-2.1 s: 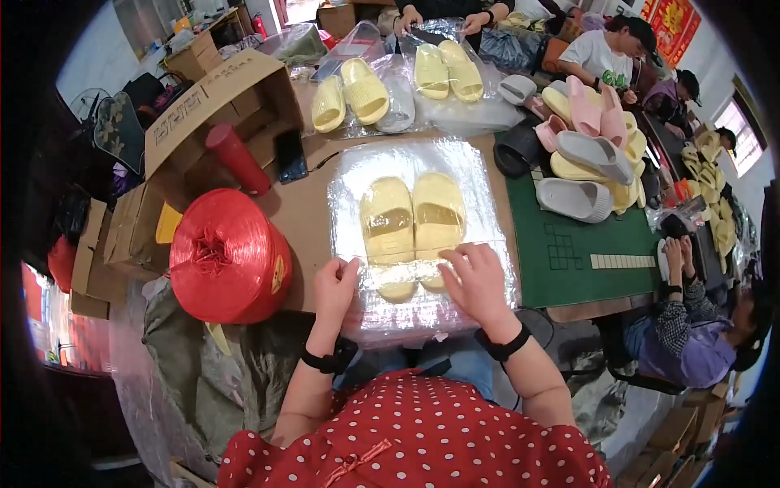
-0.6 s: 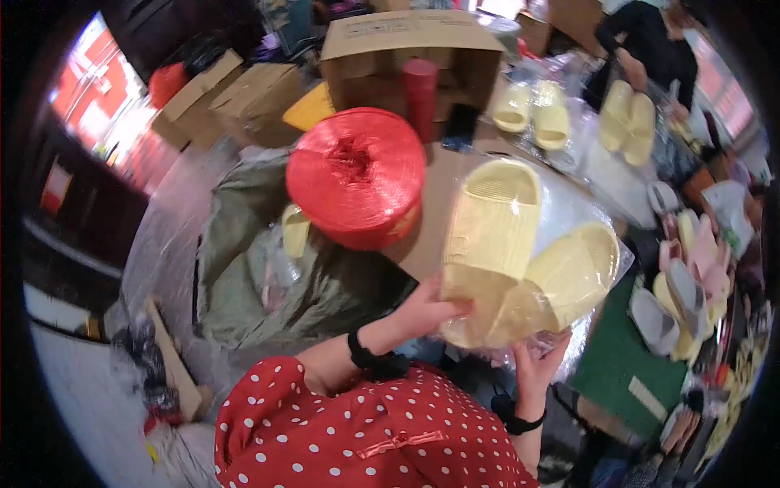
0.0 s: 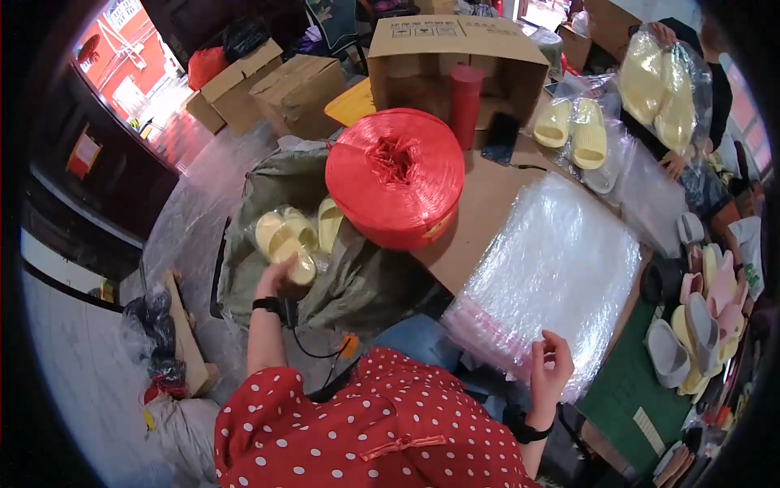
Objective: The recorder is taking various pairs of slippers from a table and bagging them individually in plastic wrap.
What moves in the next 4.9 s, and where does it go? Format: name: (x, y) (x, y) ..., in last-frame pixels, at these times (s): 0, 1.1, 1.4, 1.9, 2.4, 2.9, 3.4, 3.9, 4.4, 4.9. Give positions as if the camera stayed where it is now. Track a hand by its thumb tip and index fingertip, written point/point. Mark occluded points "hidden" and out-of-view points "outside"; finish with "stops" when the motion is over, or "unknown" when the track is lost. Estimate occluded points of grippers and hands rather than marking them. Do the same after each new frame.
bagged pair of yellow slippers: (286, 242) (301, 248) stops
pair of grey slippers: (685, 342) (685, 351) (681, 345) (700, 341) (636, 304) (581, 300) (584, 303) (588, 296) (612, 310) (554, 304)
left hand: (292, 254)/(292, 254) (511, 326)/(528, 292) stops
right hand: (536, 345)/(544, 334) (661, 368)/(679, 383) (665, 368)/(681, 379) (716, 354)/(727, 343) (671, 339)/(675, 304) (622, 327)/(634, 311) (557, 326)/(579, 320) (584, 285)/(602, 302) (619, 304)/(625, 314) (545, 309)/(558, 311)

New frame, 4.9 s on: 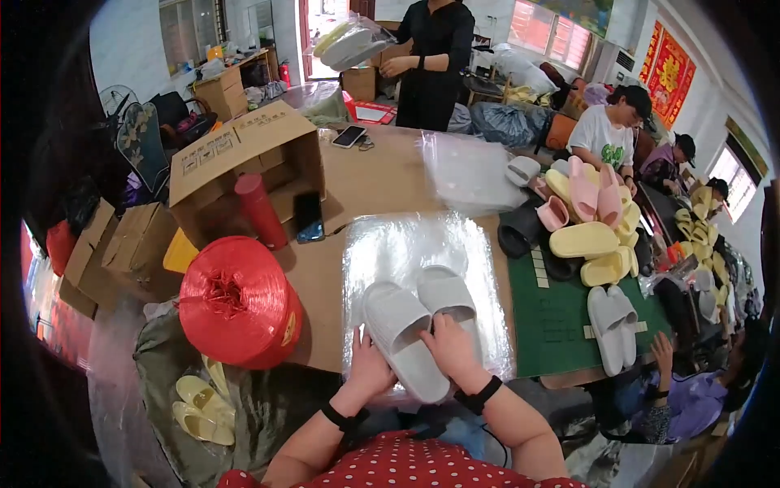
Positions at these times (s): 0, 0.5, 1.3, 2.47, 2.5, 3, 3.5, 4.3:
pair of grey slippers: (422, 327) (496, 313) (539, 353) (472, 383) (468, 382) (484, 374) (485, 381) (431, 293)
left hand: (402, 364)/(396, 337) (413, 377)/(399, 330) (420, 351)/(420, 330) (434, 335)/(437, 336) (436, 335)/(440, 335) (426, 333)/(435, 323) (456, 364)/(469, 351) (429, 400)/(445, 383)
right hand: (422, 333)/(435, 326) (503, 321)/(511, 324) (546, 368)/(554, 353) (496, 402)/(505, 383) (487, 407)/(493, 389) (494, 395)/(504, 384) (478, 398)/(489, 391) (433, 316)/(440, 292)

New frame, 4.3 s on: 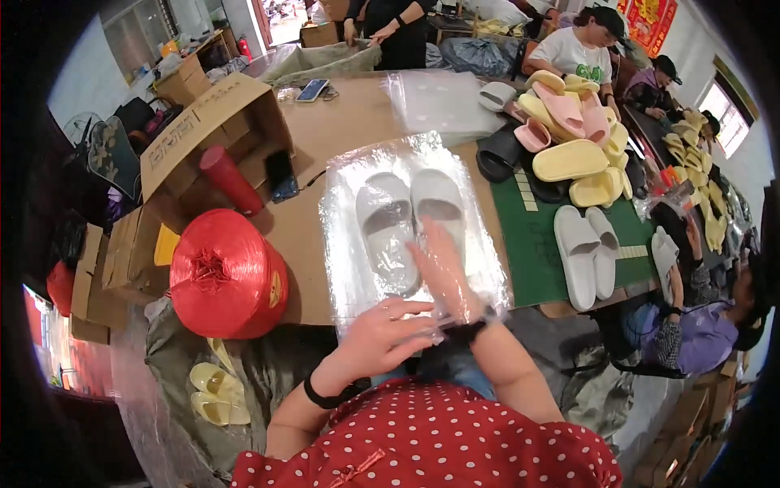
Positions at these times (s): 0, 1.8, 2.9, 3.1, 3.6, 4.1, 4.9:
pair of grey slippers: (412, 226) (412, 226) (194, 357) (205, 338) hidden hidden hidden
clear plastic bag: (408, 238) (415, 231) (198, 359) (207, 340) hidden hidden hidden
pair of grey slippers: (586, 254) (586, 254) (586, 254) (586, 254) (586, 254) (583, 251) (486, 214)
left hand: (420, 338)/(433, 318) (399, 296)/(390, 267) (198, 356)/(203, 353) (189, 341)/(196, 343) (330, 316)/(312, 287) unknown
right hand: (417, 249)/(421, 224) (436, 303)/(450, 277) (433, 303)/(431, 293) (441, 301)/(440, 293) (476, 281)/(478, 275) (590, 251)/(598, 246) (501, 251)/(502, 230)

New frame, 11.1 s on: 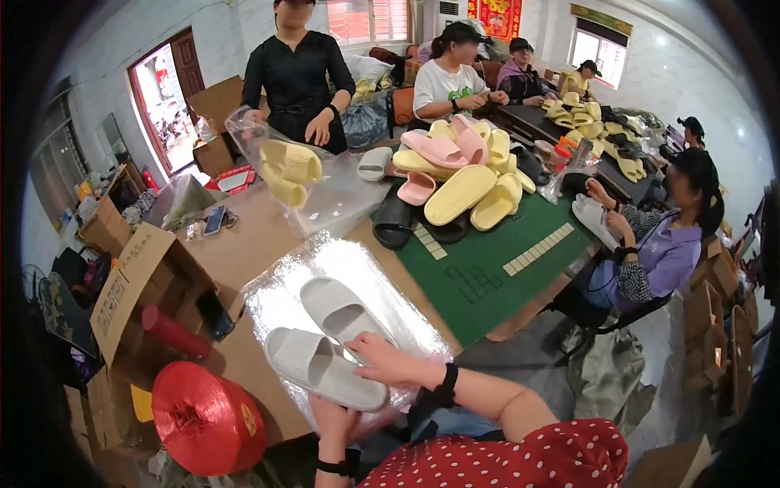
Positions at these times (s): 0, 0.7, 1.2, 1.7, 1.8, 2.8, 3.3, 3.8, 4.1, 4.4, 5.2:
pair of grey slippers: (335, 344) (335, 336) (354, 339) (433, 315) (456, 315) (474, 339) (470, 338) (457, 345) (420, 366) (431, 368) (338, 324)
left hand: (359, 395)/(343, 377) (360, 404)/(350, 379) (360, 403)/(346, 376) (353, 388)/(351, 376) (354, 383)/(352, 373) (363, 379)/(358, 363) (385, 403)/(369, 373) (344, 353)/(347, 348) (351, 350)/(352, 338) (369, 369)/(372, 344) (356, 421)/(355, 392)
right hand: (355, 369)/(347, 342) (333, 334)/(339, 328) (352, 343)/(361, 334) (444, 325)/(439, 312) (462, 325)/(457, 310) (481, 353)/(476, 335) (477, 350)/(472, 332) (471, 357)/(469, 336) (445, 384)/(442, 365) (440, 382)/(445, 369) (348, 352)/(345, 325)

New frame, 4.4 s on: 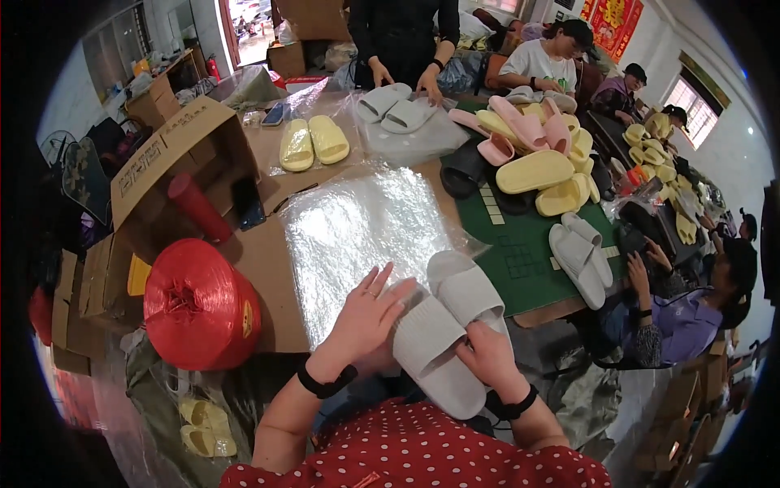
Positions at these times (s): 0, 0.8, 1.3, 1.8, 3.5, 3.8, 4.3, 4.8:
pair of grey slippers: (452, 327) (378, 249) (377, 253) (379, 254) (176, 407) (175, 394) (182, 391) (182, 391)
clear plastic bag: (375, 259) (380, 264) (379, 269) (380, 266) (180, 408) (177, 396) (186, 394) (186, 394)
pair of grey slippers: (581, 257) (581, 257) (581, 257) (581, 257) (581, 257) (581, 257) (576, 253) (540, 290)
left hand: (398, 305)/(410, 281) (368, 356)/(379, 324) (351, 297)/(323, 286) (367, 309)/(348, 288) (216, 406)/(207, 400) (173, 431)/(155, 424) (298, 349)/(290, 319) (366, 335)/(356, 301)
right hand: (458, 345)/(467, 334) (380, 281)/(388, 252) (441, 297)/(447, 282) (417, 305)/(441, 275) (387, 319)/(386, 310) (428, 314)/(429, 299) (585, 258)/(592, 247) (544, 296)/(557, 287)

